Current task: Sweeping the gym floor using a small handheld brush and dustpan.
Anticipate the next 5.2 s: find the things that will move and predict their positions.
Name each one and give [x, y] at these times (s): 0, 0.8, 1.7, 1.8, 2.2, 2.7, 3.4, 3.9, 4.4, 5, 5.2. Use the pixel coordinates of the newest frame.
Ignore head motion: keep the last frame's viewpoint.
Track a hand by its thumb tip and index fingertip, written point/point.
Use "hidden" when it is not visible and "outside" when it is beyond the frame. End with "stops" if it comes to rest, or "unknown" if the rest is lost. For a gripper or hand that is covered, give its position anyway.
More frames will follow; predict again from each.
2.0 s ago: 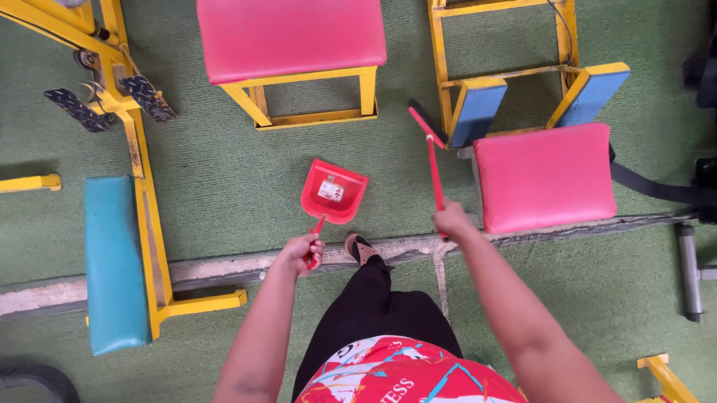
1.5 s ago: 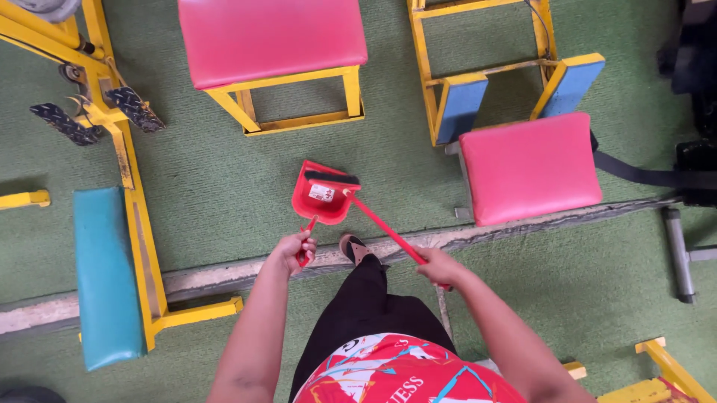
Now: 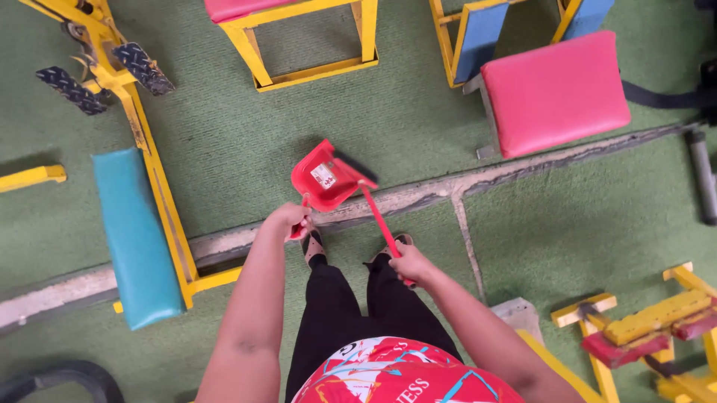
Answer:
red long-handled dustpan: [322, 181] [300, 180] [246, 189] [246, 188] [243, 192] [236, 184] [244, 128] [248, 118] [248, 120] [239, 99] [237, 90]
red brush with black bristles: [373, 207] [340, 215] [277, 222] [279, 218] [364, 185] [269, 202] [347, 136] [337, 107] [345, 121] [359, 92] [404, 70]
left hand: [311, 211]/[309, 217] [297, 207]/[292, 215] [249, 204]/[243, 213] [248, 203]/[244, 209] [237, 214]/[231, 218] [219, 210]/[211, 221] [238, 151]/[234, 153] [239, 143]/[231, 151] [238, 144]/[228, 153] [213, 123]/[204, 135] [217, 109]/[207, 118]
right hand: [392, 262]/[393, 252] [337, 270]/[352, 247] [285, 272]/[293, 252] [292, 274]/[299, 254] [348, 228]/[351, 221] [300, 253]/[303, 235] [346, 182]/[344, 185] [367, 145]/[365, 140] [346, 165]/[343, 165] [384, 128]/[384, 127] [403, 110]/[405, 111]

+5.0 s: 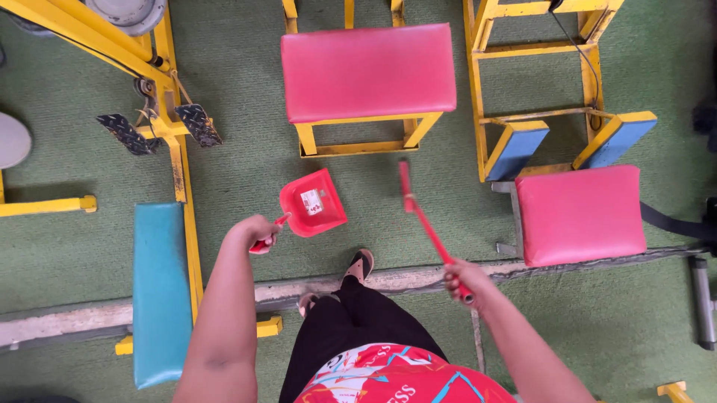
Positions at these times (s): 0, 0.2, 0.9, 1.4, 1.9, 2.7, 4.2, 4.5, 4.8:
red long-handled dustpan: [309, 207] [308, 197] [303, 191] [298, 194] [266, 198] [193, 175] [200, 106] stops
red brush with black bristles: [425, 223] [464, 200] [357, 221] [405, 220] [286, 230] [193, 190] [220, 84] [216, 54] [219, 29]
left hand: [281, 227]/[273, 240] [286, 212]/[277, 223] [298, 207]/[293, 213] [294, 223]/[291, 229] [252, 233]/[250, 237] [191, 218]/[193, 228] [227, 134]/[231, 139] stops
right hand: [446, 267]/[443, 258] [457, 235]/[459, 238] [385, 284]/[385, 266] [391, 251]/[390, 253] [292, 290]/[299, 278] [219, 239]/[233, 227] [260, 110]/[259, 108] [266, 68]/[266, 65] [253, 60]/[255, 58]

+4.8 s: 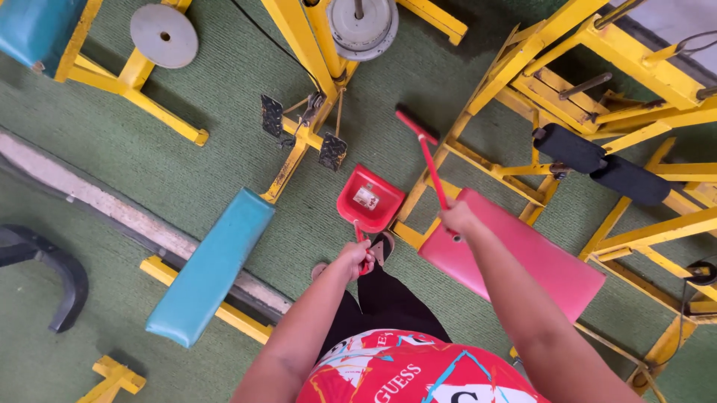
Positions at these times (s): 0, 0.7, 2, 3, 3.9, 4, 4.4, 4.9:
red long-handled dustpan: [366, 204] [365, 204] [312, 233] [300, 249] [255, 276] stops
red brush with black bristles: [430, 162] [435, 163] [372, 215] [331, 274] [333, 252] [314, 271] [302, 247] [291, 290]
left hand: [369, 239]/[370, 251] [368, 243]/[371, 253] [314, 271]/[315, 282] [299, 280]/[301, 293] [254, 308]/[255, 320] [253, 305]/[255, 316] stops
right hand: [438, 212]/[439, 204] [452, 216]/[451, 203] [388, 269]/[386, 256] [350, 327]/[352, 313] [335, 306]/[341, 298] [324, 328]/[334, 307] [310, 300]/[317, 284] [324, 337]/[325, 315]

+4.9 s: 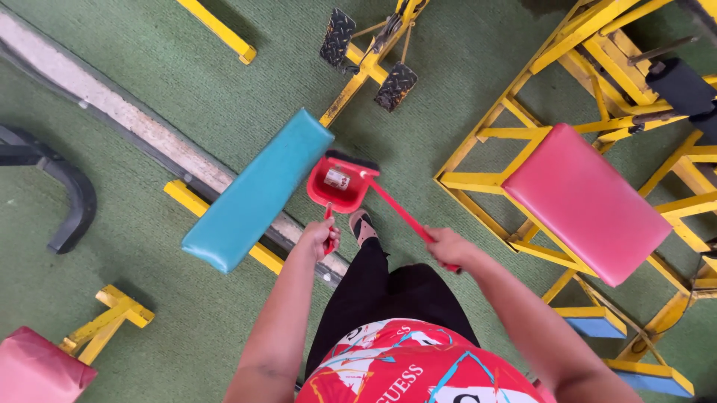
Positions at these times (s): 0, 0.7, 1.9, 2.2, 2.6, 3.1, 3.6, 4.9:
red long-handled dustpan: [336, 186] [337, 187] [338, 189] [341, 197] [347, 220] [345, 244] [339, 271] [325, 269]
red brush with black bristles: [389, 198] [388, 193] [377, 205] [394, 227] [425, 226] [432, 230] [420, 235] [379, 297]
left hand: [332, 217]/[333, 227] [331, 214]/[333, 225] [333, 219]/[334, 227] [331, 239]/[331, 249] [331, 266]/[331, 274] [319, 295]/[320, 302] [326, 309]/[327, 316] [320, 294]/[318, 307]
right hand: [427, 246]/[422, 227] [417, 233]/[411, 218] [408, 254]/[402, 232] [436, 286]/[431, 256] [449, 289]/[454, 262] [452, 282]/[452, 262] [423, 284]/[423, 270] [397, 364]/[402, 332]

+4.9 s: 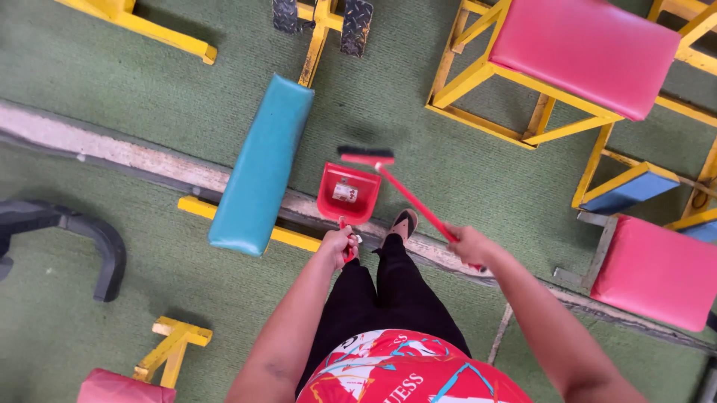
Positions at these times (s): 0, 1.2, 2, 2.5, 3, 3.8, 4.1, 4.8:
red long-handled dustpan: [345, 198] [355, 207] [363, 207] [365, 205] [389, 197] [405, 198] [408, 196] [418, 201]
red brush with black bristles: [404, 193] [443, 186] [467, 220] [399, 234] [500, 254] [451, 251] [542, 270] [447, 255]
left hand: [350, 226]/[352, 236] [350, 242]/[349, 252] [348, 231]/[346, 238] [349, 228]/[349, 229] [351, 226]/[342, 232] [381, 211]/[375, 214] [378, 208]/[373, 213] [393, 214]/[384, 217]
right hand: [446, 246]/[440, 220] [438, 236]/[443, 220] [466, 277]/[469, 258] [393, 294]/[407, 270] [487, 302]/[491, 288] [447, 316]/[454, 297] [511, 292]/[516, 285] [443, 310]/[445, 289]

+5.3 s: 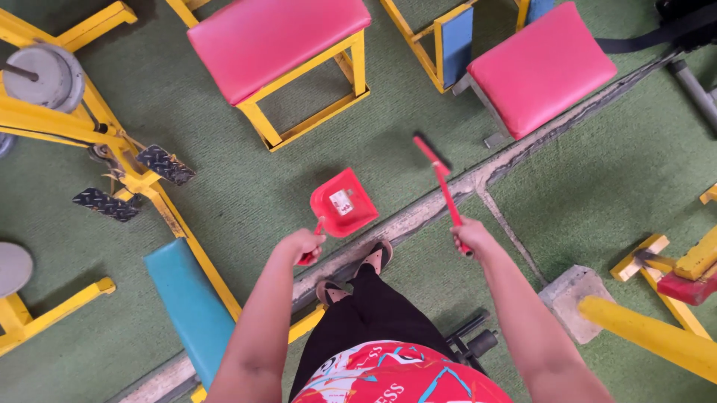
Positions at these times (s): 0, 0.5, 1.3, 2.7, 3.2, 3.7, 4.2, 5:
red long-handled dustpan: [341, 207] [367, 196] [375, 194] [446, 94] [452, 85] [450, 94] [477, 101] [539, 199]
red brush with black bristles: [445, 187] [399, 222] [423, 209] [497, 119] [472, 117] [482, 115] [492, 133] [576, 267]
left hand: [325, 238]/[319, 247] [361, 225]/[357, 232] [361, 226]/[357, 231] [433, 116]/[433, 115] [435, 107]/[434, 105] [434, 117]/[429, 117] [442, 121]/[437, 124] [502, 204]/[496, 203]
right hand: [451, 230]/[452, 216] [408, 273]/[411, 258] [417, 260]/[424, 244] [486, 160]/[494, 152] [474, 157]/[474, 151] [461, 155]/[464, 149] [476, 184]/[486, 177] [555, 305]/[551, 303]

